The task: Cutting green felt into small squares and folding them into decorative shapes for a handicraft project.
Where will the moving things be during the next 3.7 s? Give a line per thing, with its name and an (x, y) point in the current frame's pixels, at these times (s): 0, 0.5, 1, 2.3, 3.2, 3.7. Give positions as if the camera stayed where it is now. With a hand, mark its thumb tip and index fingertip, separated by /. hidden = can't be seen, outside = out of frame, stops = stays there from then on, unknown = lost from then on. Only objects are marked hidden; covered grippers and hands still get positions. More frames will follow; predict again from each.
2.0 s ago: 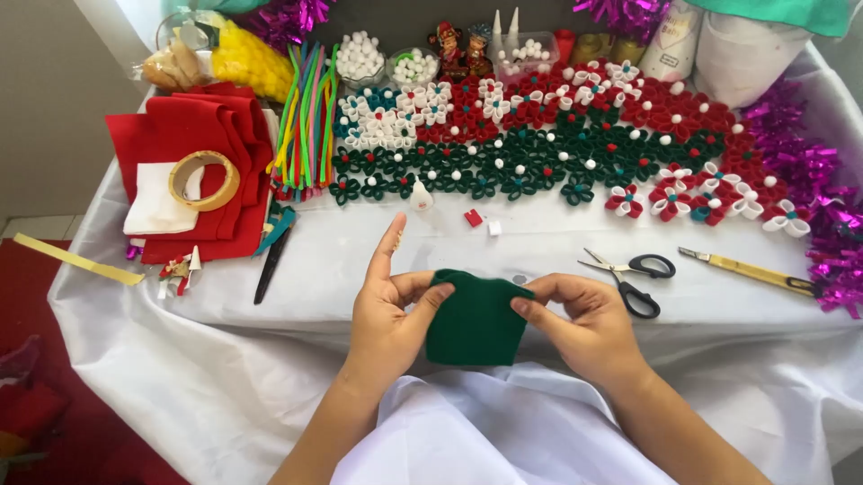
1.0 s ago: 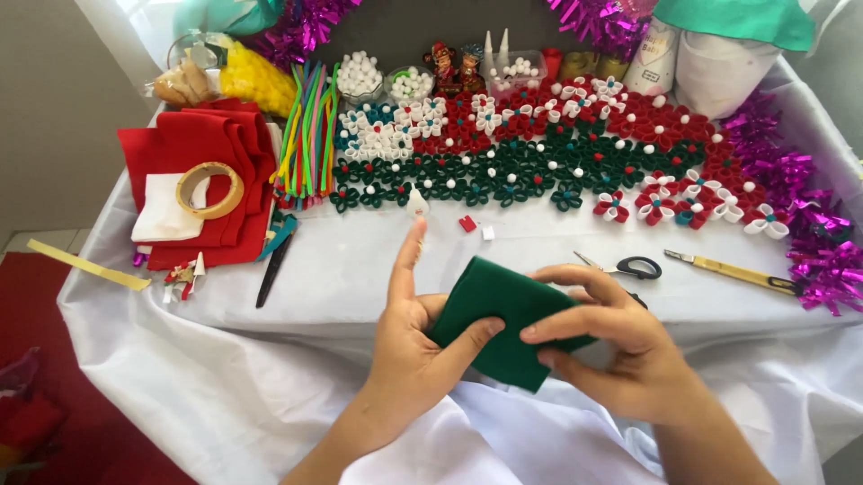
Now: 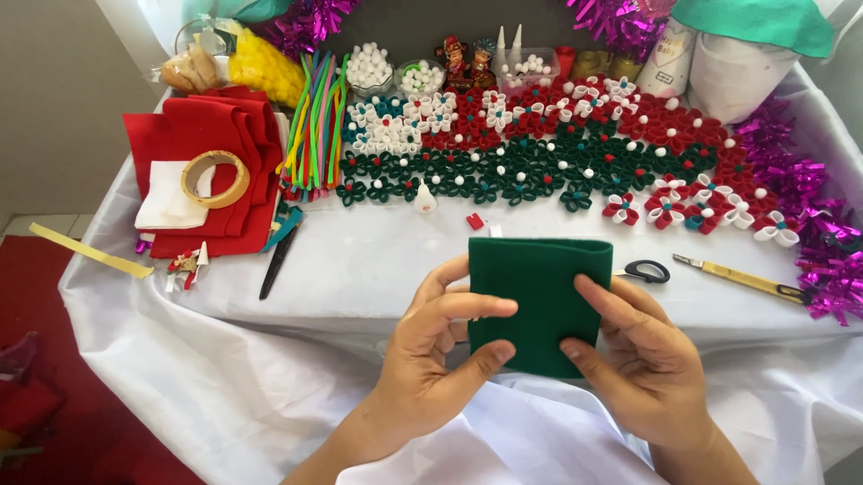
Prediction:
black-handled scissors: (636, 275) (636, 275) (636, 275) (639, 416) (634, 398) (635, 376)
dark green felt piece: (538, 306) (533, 322) (524, 302) (498, 270) (531, 294) (534, 296)
left hand: (507, 345)/(507, 309) (507, 337)/(506, 279) (498, 335)/(490, 264) (465, 313)/(418, 217) (495, 334)/(464, 244) (501, 333)/(468, 248)
right hand: (571, 353)/(590, 285) (569, 357)/(588, 283) (591, 375)/(610, 266) (721, 452)/(557, 447) (679, 413)/(594, 421) (673, 396)/(610, 421)

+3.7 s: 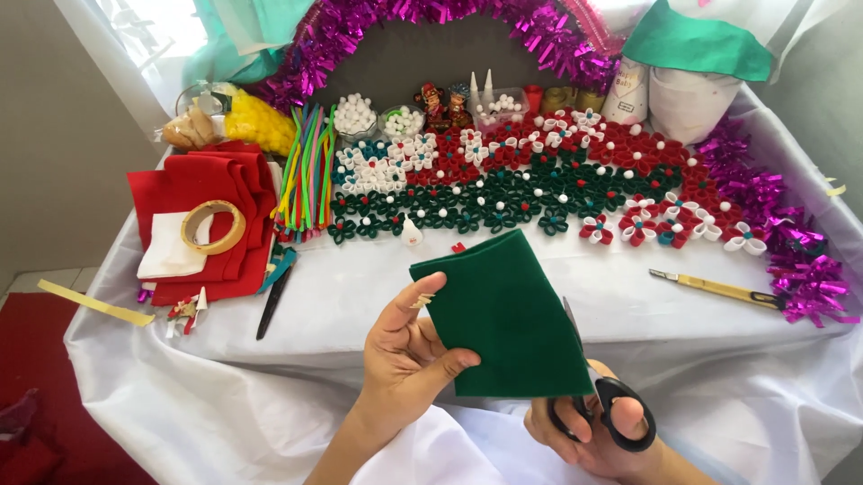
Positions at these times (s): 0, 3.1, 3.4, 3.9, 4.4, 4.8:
black-handled scissors: (597, 388) (575, 275) (611, 246) (587, 251) (553, 263) (567, 267)
dark green felt piece: (503, 319) (518, 269) (499, 260) (500, 260) (501, 265) (516, 290)
dark green felt piece: hidden hidden hidden hidden (437, 267) (353, 279)
left hand: (475, 357)/(440, 279) (494, 286)/(494, 232) (478, 284)/(469, 227) (463, 258)/(437, 216) (439, 260)/(415, 216) (354, 255)/(297, 216)
right hand: (630, 404)/(584, 435) (579, 269)/(528, 251) (595, 273)/(577, 263) (531, 274)/(572, 241) (533, 281)/(557, 255) (539, 289)/(560, 260)

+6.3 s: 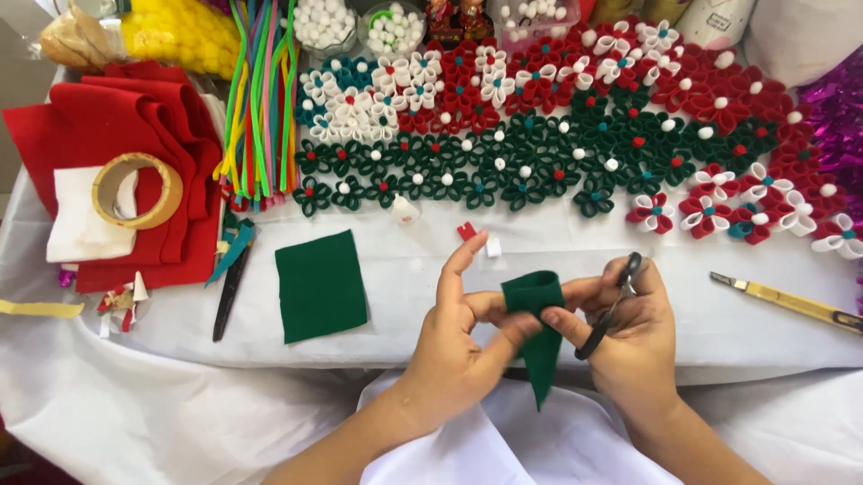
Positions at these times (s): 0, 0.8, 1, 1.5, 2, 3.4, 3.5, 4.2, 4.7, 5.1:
black-handled scissors: (614, 304) (643, 290) (654, 294) (664, 298) (649, 336) (622, 312) (646, 305) (625, 312) (594, 326) (586, 335)
dark green felt piece: (537, 327) (546, 326) (548, 325) (555, 323) (538, 338) (530, 306) (550, 293) (534, 305) (511, 328) (510, 324)
left hand: (531, 322)/(481, 235) (537, 331)/(498, 248) (537, 336)/(494, 249) (533, 342)/(499, 253) (535, 334)/(488, 248) (480, 324)/(428, 264) (504, 378)/(491, 285) (519, 388)/(496, 283) (482, 373)/(469, 230) (471, 324)/(471, 223)
right hand: (551, 315)/(605, 286) (576, 302)/(624, 276) (589, 296)/(633, 277) (591, 306)/(643, 278) (565, 345)/(628, 310) (554, 333)/(604, 295) (572, 323)/(627, 285) (557, 332)/(606, 295) (541, 346)/(582, 301) (529, 369)/(573, 323)

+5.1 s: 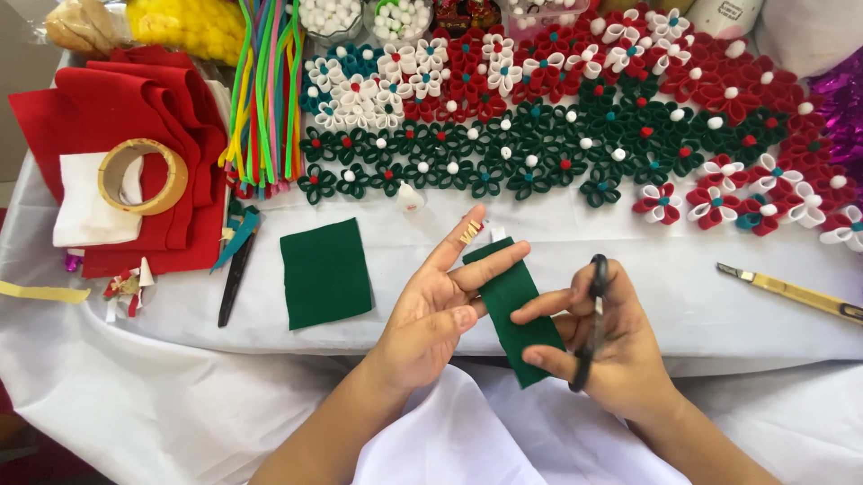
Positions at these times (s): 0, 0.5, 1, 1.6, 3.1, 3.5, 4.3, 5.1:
black-handled scissors: (593, 323) (620, 335) (647, 326) (607, 335) (635, 303) (657, 305) (605, 310) (610, 306)
dark green felt piece: (516, 311) (541, 282) (541, 291) (542, 299) (539, 340) (547, 334) (537, 296) (541, 298)
left hand: (477, 310)/(478, 210) (524, 335)/(475, 233) (520, 318)/(488, 239) (520, 311)/(454, 206) (529, 327)/(473, 216) (528, 324)/(466, 219) (515, 310)/(508, 255) (514, 309)/(518, 277)
right hand: (535, 357)/(580, 311) (546, 346)/(606, 311) (564, 328)/(630, 300) (532, 349)/(598, 299) (567, 313)/(623, 285) (579, 309)/(639, 287) (545, 331)/(596, 287) (538, 333)/(599, 293)

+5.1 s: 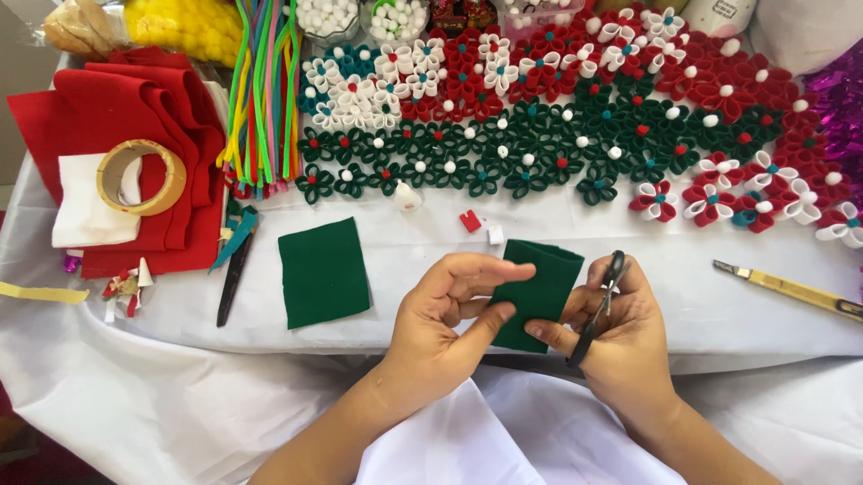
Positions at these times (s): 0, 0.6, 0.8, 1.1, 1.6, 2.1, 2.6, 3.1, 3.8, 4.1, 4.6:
black-handled scissors: (603, 303) (629, 294) (634, 290) (634, 289) (599, 364) (648, 335) (638, 365) (570, 399) (620, 311) (613, 273) (546, 145)
dark green felt piece: (534, 295) (540, 317) (538, 325) (536, 324) (535, 308) (550, 324) (548, 324) (554, 309) (547, 278) (566, 277) hidden
left hand: (507, 306)/(510, 274) (528, 316)/(483, 232) (524, 309)/(480, 225) (525, 303)/(479, 224) (524, 304)/(484, 269) (524, 311)/(485, 280) (530, 312)/(489, 281) (525, 321)/(492, 299) (516, 300)/(485, 281) (519, 281)/(472, 258) (515, 259)/(478, 239)
right hand: (532, 330)/(592, 290) (560, 304)/(615, 275) (564, 302)/(618, 275) (564, 301)/(618, 275) (545, 326)/(604, 335) (569, 313)/(640, 311) (563, 324)/(632, 325) (546, 349)/(581, 368) (545, 310)/(605, 288) (553, 278)/(601, 250) (589, 146)/(550, 128)

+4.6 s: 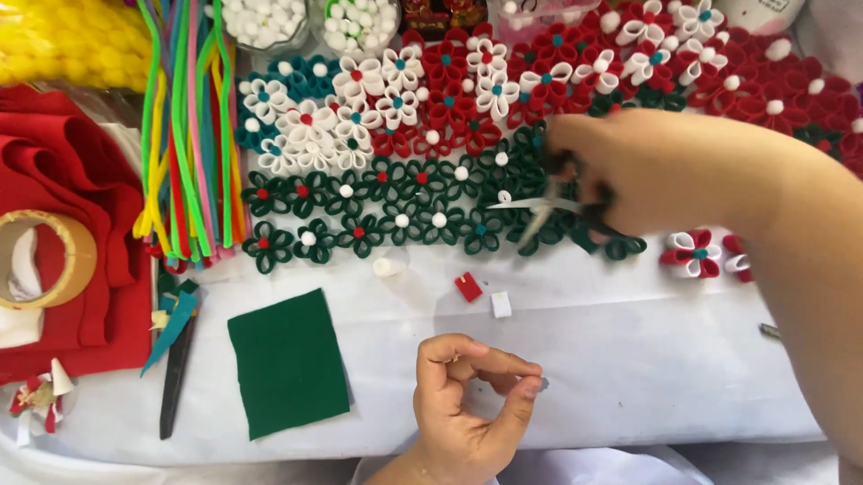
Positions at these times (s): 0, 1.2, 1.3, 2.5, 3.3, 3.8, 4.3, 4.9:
black-handled scissors: (561, 203) (512, 200) (525, 181) (698, 461) outside outside outside outside
dark green felt piece: hidden hidden hidden (569, 456) outside outside outside outside
left hand: (533, 381)/(483, 357) (538, 382)/(489, 364) (537, 382)/(489, 364) (538, 452)/(491, 375) (562, 475)/(529, 387) outside/(497, 404) (554, 479)/(494, 409) outside/(502, 440)
right hand: (621, 211)/(565, 179) (577, 181)/(532, 166) (592, 185)/(546, 154) (604, 449)/(685, 423) outside/(743, 474) (601, 483)/(698, 475) (611, 484)/(692, 456) outside/(707, 473)

